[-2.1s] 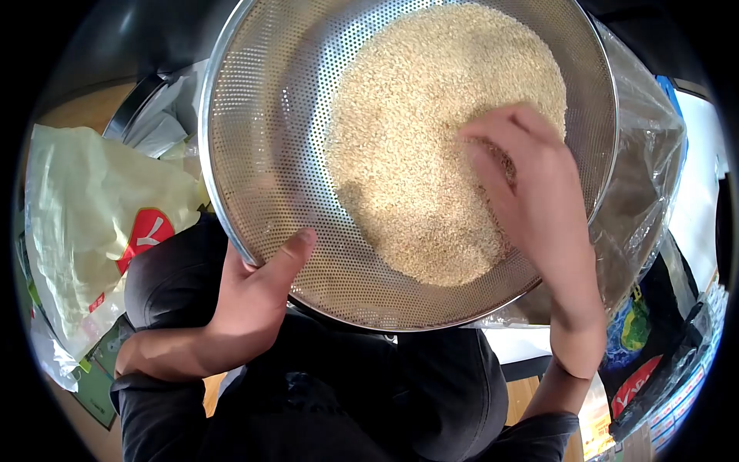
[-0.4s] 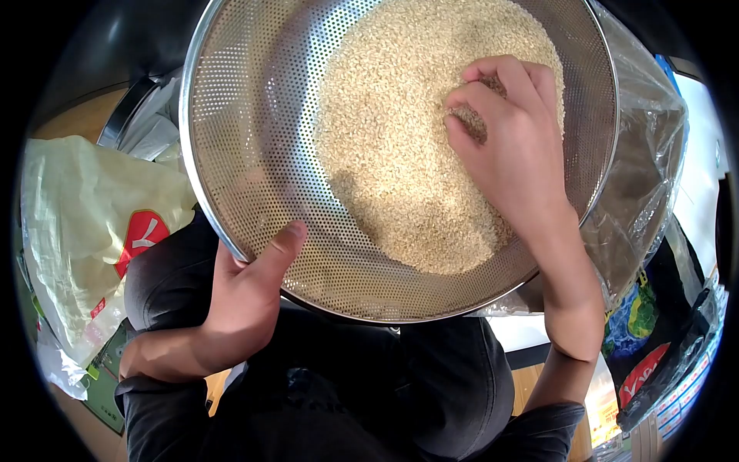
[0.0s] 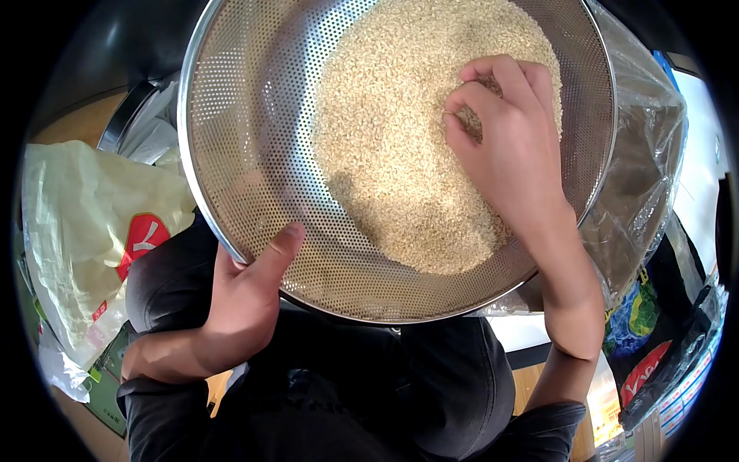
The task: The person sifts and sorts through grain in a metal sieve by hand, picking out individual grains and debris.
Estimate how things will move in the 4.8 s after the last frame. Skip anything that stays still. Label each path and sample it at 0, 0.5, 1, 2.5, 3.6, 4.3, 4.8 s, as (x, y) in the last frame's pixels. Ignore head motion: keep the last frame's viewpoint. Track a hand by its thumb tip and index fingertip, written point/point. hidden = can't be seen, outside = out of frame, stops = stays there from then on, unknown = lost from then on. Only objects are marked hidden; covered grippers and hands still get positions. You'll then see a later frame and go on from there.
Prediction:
round perforated metal sieve: (397, 124) (395, 120) (403, 114) (394, 130) (421, 118) (414, 120) (413, 122)
left hand: (291, 229)/(290, 206) (289, 230)/(287, 206) (293, 226)/(286, 203) (291, 229)/(291, 210) (282, 226)/(273, 194) stops
right hand: (465, 113)/(467, 111) (473, 113)/(474, 99) (532, 109)/(499, 86) (444, 114)/(444, 108) (635, 145)/(628, 140) (582, 100)/(560, 79) (521, 87)/(504, 66)

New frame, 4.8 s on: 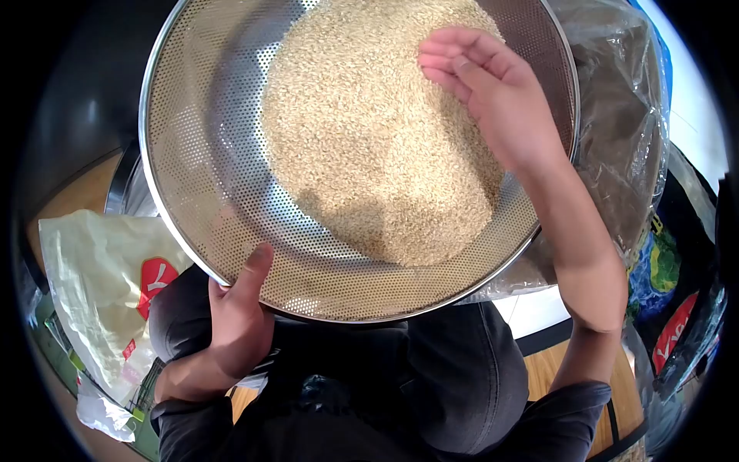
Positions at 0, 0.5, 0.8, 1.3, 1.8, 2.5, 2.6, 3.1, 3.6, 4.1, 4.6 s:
round perforated metal sieve: (359, 125) (355, 125) (354, 132) (347, 141) (344, 145) (343, 143) (343, 144) (342, 145) (343, 143) (356, 128) (365, 121)
right hand: (452, 57)/(430, 42) (414, 214)/(386, 221) (422, 94)/(412, 93) (396, 103)/(388, 95) (395, 105)/(387, 97) (417, 93)/(398, 84) (416, 95)/(400, 86) (396, 101)/(393, 94) (398, 106)/(393, 99) (595, 41)/(591, 25) (582, 40)/(577, 29)

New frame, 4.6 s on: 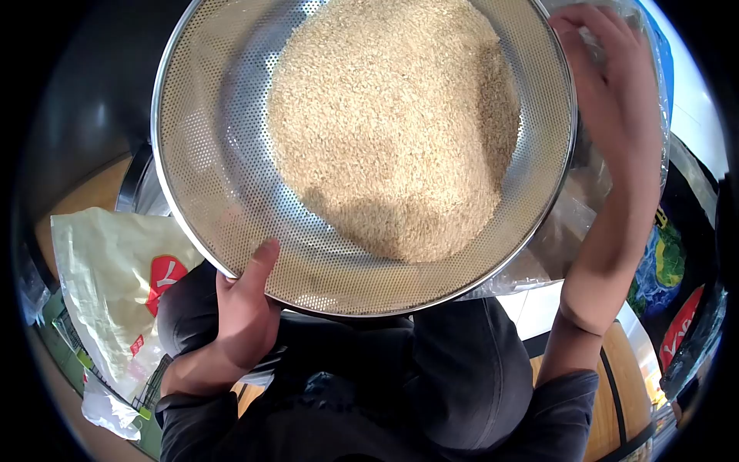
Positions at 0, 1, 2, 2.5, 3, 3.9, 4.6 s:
round perforated metal sieve: (365, 122) (356, 138) stops
right hand: (570, 31)/(565, 22) (451, 119)/(446, 117) (436, 161)/(430, 171) (493, 43)/(473, 32) (453, 81)/(425, 74) (471, 59)/(451, 45) (451, 91)/(449, 81)

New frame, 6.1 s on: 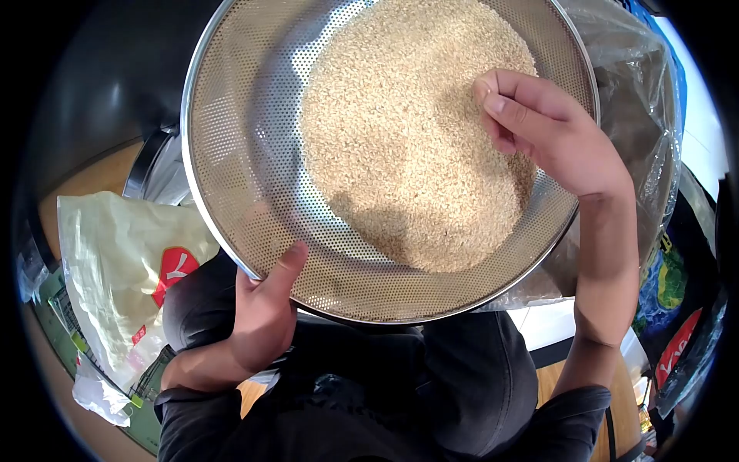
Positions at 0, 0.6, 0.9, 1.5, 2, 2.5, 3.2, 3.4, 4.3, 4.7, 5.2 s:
round perforated metal sieve: (390, 127) (390, 130) (389, 129) (403, 126) (407, 123) (392, 123) (387, 128) (388, 128) (386, 128) (396, 127) (388, 127)
right hand: (484, 102)/(474, 116) (488, 104)/(472, 111) (492, 111)/(478, 112) (611, 70)/(595, 68) (640, 75)/(634, 81) (461, 98)/(450, 81) (417, 117)/(416, 106) (421, 119)/(419, 109) (461, 97)/(460, 87) (624, 83)/(620, 60) (428, 27)/(407, 10)

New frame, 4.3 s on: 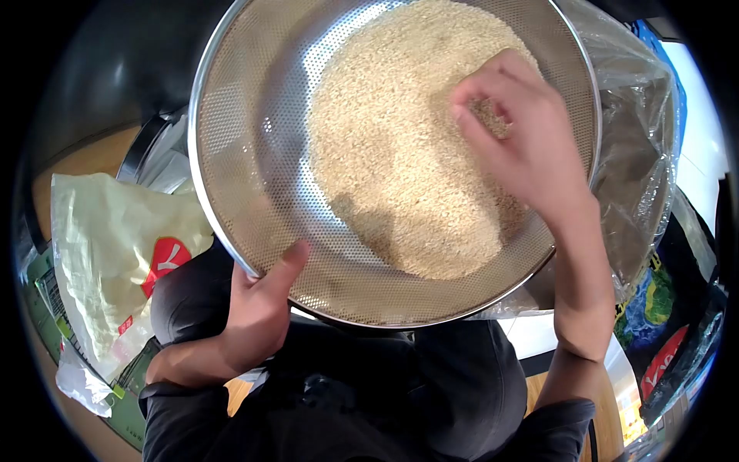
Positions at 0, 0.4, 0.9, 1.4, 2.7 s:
round perforated metal sieve: (395, 133) (403, 133) (397, 131) (394, 132) (378, 150)
right hand: (473, 109)/(472, 99) (629, 108)/(627, 86) (446, 37)/(427, 17) (413, 260)/(387, 251) (478, 209)/(496, 198)

